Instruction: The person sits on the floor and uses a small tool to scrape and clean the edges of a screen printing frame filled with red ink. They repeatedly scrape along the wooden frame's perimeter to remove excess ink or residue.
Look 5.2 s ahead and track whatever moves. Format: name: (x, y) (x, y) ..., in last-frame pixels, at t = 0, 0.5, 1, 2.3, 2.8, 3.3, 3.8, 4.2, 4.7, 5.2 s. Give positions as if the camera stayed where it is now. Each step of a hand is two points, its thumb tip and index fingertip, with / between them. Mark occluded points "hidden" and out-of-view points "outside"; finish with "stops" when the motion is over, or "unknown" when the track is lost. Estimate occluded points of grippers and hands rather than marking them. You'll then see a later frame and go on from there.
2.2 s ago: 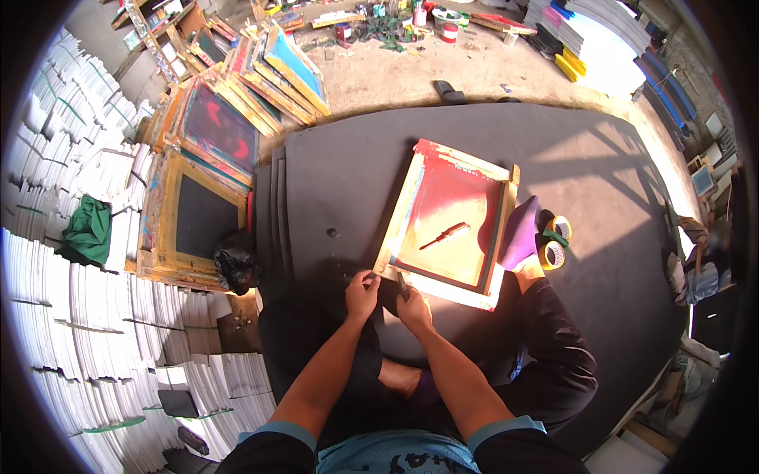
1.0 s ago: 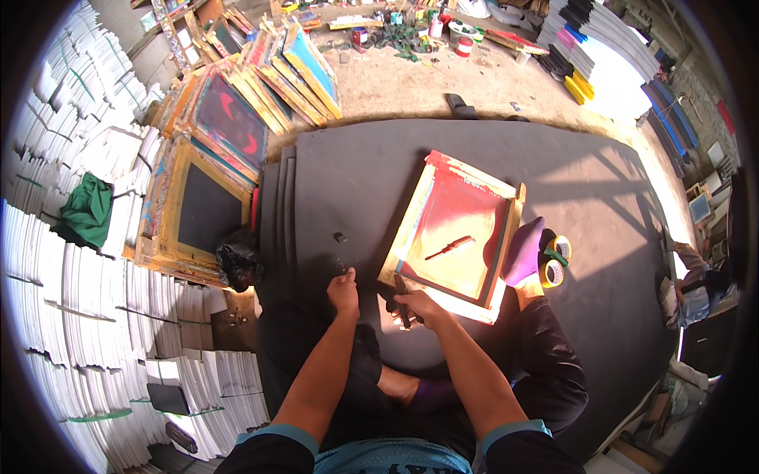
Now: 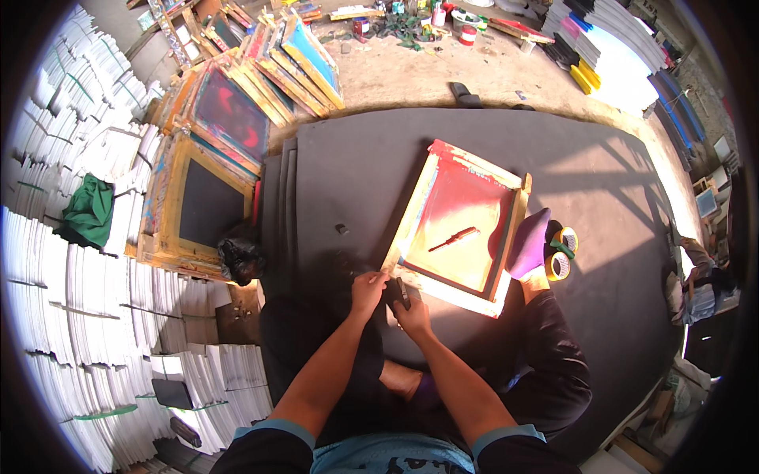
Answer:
black-handled pliers: (397, 293) (377, 294) (408, 320) (416, 320) stops
strip of used tape: hidden hidden hidden (483, 306) (514, 318) (472, 324) (418, 330) (386, 313) (333, 281) (254, 262)
left hand: (384, 271)/(384, 277) (372, 270)/(375, 275) (377, 264)/(369, 266) (435, 309)/(428, 299) (466, 323)/(466, 308) (464, 301)/(473, 314) (420, 296)/(423, 301) (415, 310)/(412, 308) (321, 279)/(326, 271) (239, 260)/(244, 259)
right hand: (396, 301)/(400, 303) (376, 305)/(379, 293) (401, 322)/(410, 302) (486, 301)/(479, 299) (537, 324)/(524, 321) (488, 334)/(480, 331) (468, 335)/(477, 321) (394, 347)/(411, 303) (331, 280)/(331, 274) (275, 276)/(268, 260)

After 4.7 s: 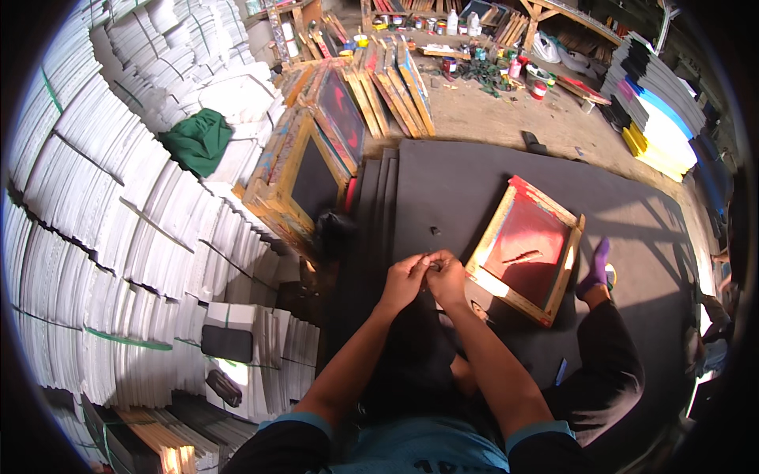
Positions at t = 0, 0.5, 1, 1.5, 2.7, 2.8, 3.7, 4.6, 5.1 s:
blue utility knife: (561, 371) (561, 371) (561, 371) (561, 371) (557, 371) (556, 371) (550, 335) (544, 340) (542, 337)
strip of used tape: (432, 265) (345, 243) hidden hidden hidden hidden hidden hidden hidden
left hand: (428, 259)/(429, 255) (329, 239)/(332, 240) (334, 237)/(336, 235) (349, 239)/(342, 240) (533, 325)/(538, 321) (532, 324)/(536, 322) (541, 324)/(540, 324) (533, 322)/(535, 324) (534, 324)/(538, 325)
right hand: (427, 266)/(428, 261) (366, 259)/(361, 244) (369, 242)/(364, 233) (373, 254)/(367, 236) (545, 377)/(555, 381) (543, 377)/(553, 380) (540, 343)/(538, 340) (528, 346)/(528, 344) (524, 344)/(524, 344)

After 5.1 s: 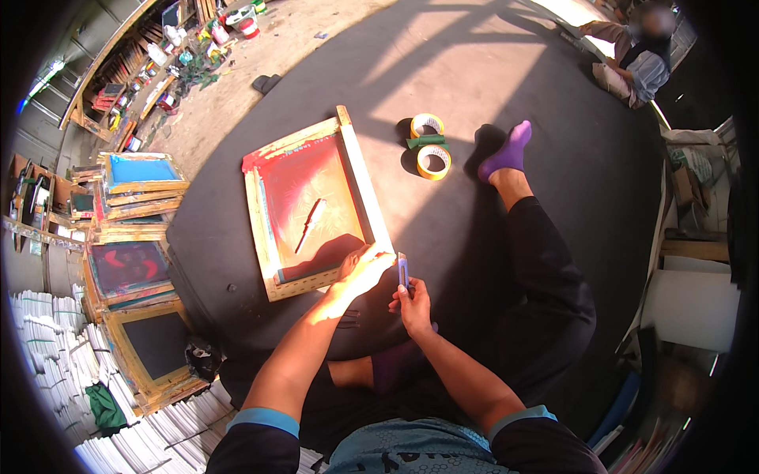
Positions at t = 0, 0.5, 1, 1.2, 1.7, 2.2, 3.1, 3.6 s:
blue utility knife: (403, 274) (402, 277) (400, 279) (398, 280) (394, 283) (398, 284) (387, 284) (381, 285)
left hand: (386, 265)/(391, 261) (386, 263)/(390, 257) (385, 262)/(388, 257) (386, 261)/(389, 257) (384, 262)/(387, 256) (383, 265)/(389, 261) (375, 264)/(382, 259) (352, 255)/(352, 252)
right hand: (399, 286)/(403, 280) (398, 288)/(403, 282) (395, 290)/(401, 283) (393, 291)/(400, 282) (387, 292)/(394, 285) (390, 292)/(397, 285) (381, 292)/(387, 286) (382, 293)/(386, 285)

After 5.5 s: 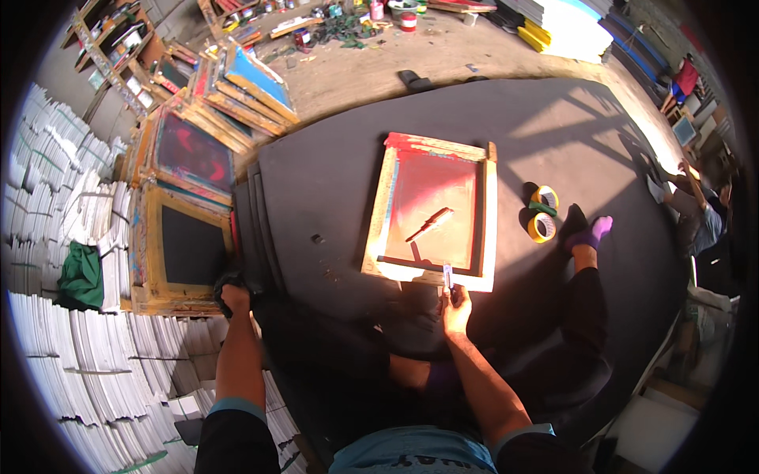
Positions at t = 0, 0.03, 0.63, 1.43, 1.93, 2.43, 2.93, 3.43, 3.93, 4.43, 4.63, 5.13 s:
blue utility knife: (448, 281) (450, 281) (456, 277) (506, 281) (518, 285) (518, 280) (519, 282) (520, 289) stops
left hand: (240, 282)/(234, 287) (240, 282)/(235, 286) (240, 276)/(235, 278) (262, 256)/(254, 253) (275, 246)/(281, 246) (238, 275)/(237, 277) (245, 263)/(238, 261) (383, 254)/(362, 250) (433, 291)/(422, 291) (424, 285)/(424, 258) (450, 289)/(445, 263) (396, 259)/(389, 236)
right hand: (445, 287)/(447, 288) (448, 288)/(449, 290) (451, 283)/(454, 283) (496, 286)/(504, 285) (513, 293)/(522, 291) (514, 287)/(522, 285) (511, 289)/(524, 283) (452, 287)/(452, 267) (504, 257)/(499, 244) (470, 267)/(493, 260) (485, 252)/(508, 236) (477, 270)/(500, 256)

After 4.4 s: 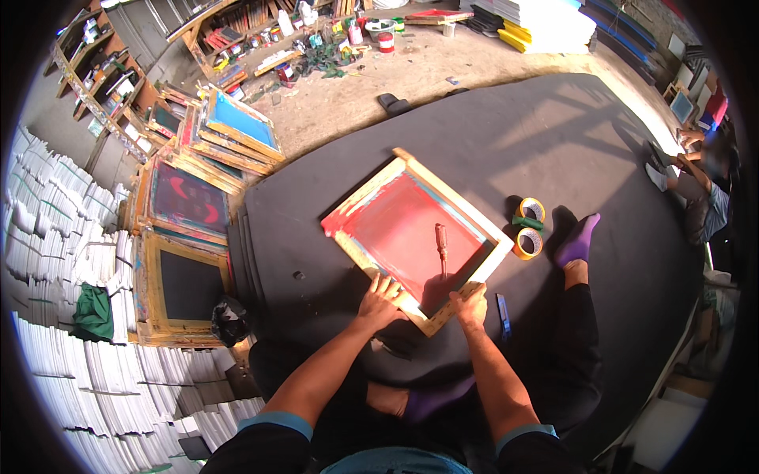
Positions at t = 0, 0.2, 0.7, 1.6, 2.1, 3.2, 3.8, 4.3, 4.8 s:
wooden screen printing frame with red mesh: (416, 238) (407, 242) (410, 240) (424, 248) (426, 250) (430, 253) (431, 258) stops
black-handled pliers: (393, 347) (393, 347) (393, 347) (393, 347) (393, 347) (389, 342) (444, 275) (450, 295) (450, 295)
red-handled screwdriver: (441, 249) (441, 249) (441, 249) (441, 249) (441, 249) (441, 249) (441, 249) (441, 249) (458, 239)
blue utility knife: (503, 315) (503, 315) (503, 315) (508, 311) (510, 309) (535, 285) stops
left hand: (406, 316)/(404, 290) (432, 319)/(425, 294) (376, 293)/(366, 272) (394, 308)/(387, 291) (391, 309)/(384, 291) (367, 302)/(350, 290) (370, 309)/(357, 299) (372, 309)/(351, 293) (371, 314)/(351, 288)
right hand: (453, 294)/(479, 285) (467, 278)/(491, 258) (460, 297)/(486, 280) (473, 313)/(484, 295) (500, 319)/(516, 316) (396, 359)/(401, 335) (450, 293)/(459, 270) (454, 273)/(462, 255) (465, 252)/(471, 247)

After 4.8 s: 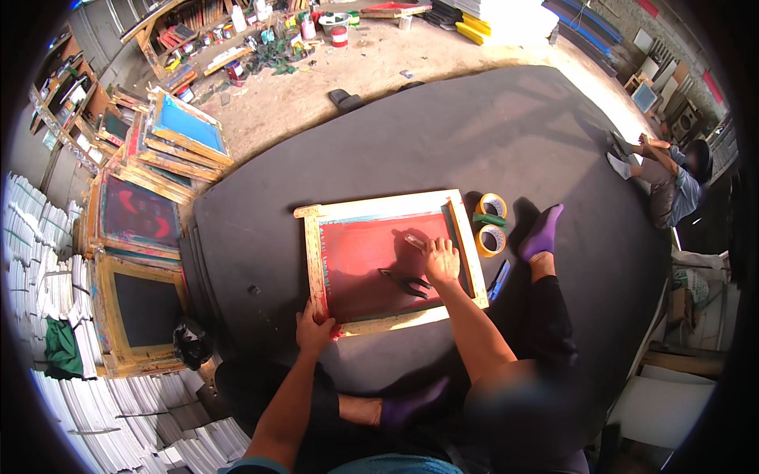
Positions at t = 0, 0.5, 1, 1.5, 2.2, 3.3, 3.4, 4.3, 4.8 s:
wooden screen printing frame with red mesh: (390, 261) (394, 271) (410, 283) (409, 283) (402, 287) stops
red-handled screwdriver: (417, 244) (446, 283) (410, 340) (371, 352) (354, 369) (329, 354) (330, 354) (333, 351) (321, 348)
left hand: (332, 322)/(309, 297) (333, 325)/(317, 298) (349, 325)/(331, 302) (331, 317)/(329, 313) (336, 338)/(328, 327) (335, 346)/(332, 353) stops
right hand: (425, 251)/(430, 245) (449, 289)/(453, 280) (409, 335)/(415, 333) (387, 347)/(389, 332) (366, 362)/(366, 348) (356, 362)/(349, 348) (357, 362)/(352, 348) (356, 358)/(351, 346) (341, 355)/(339, 343)

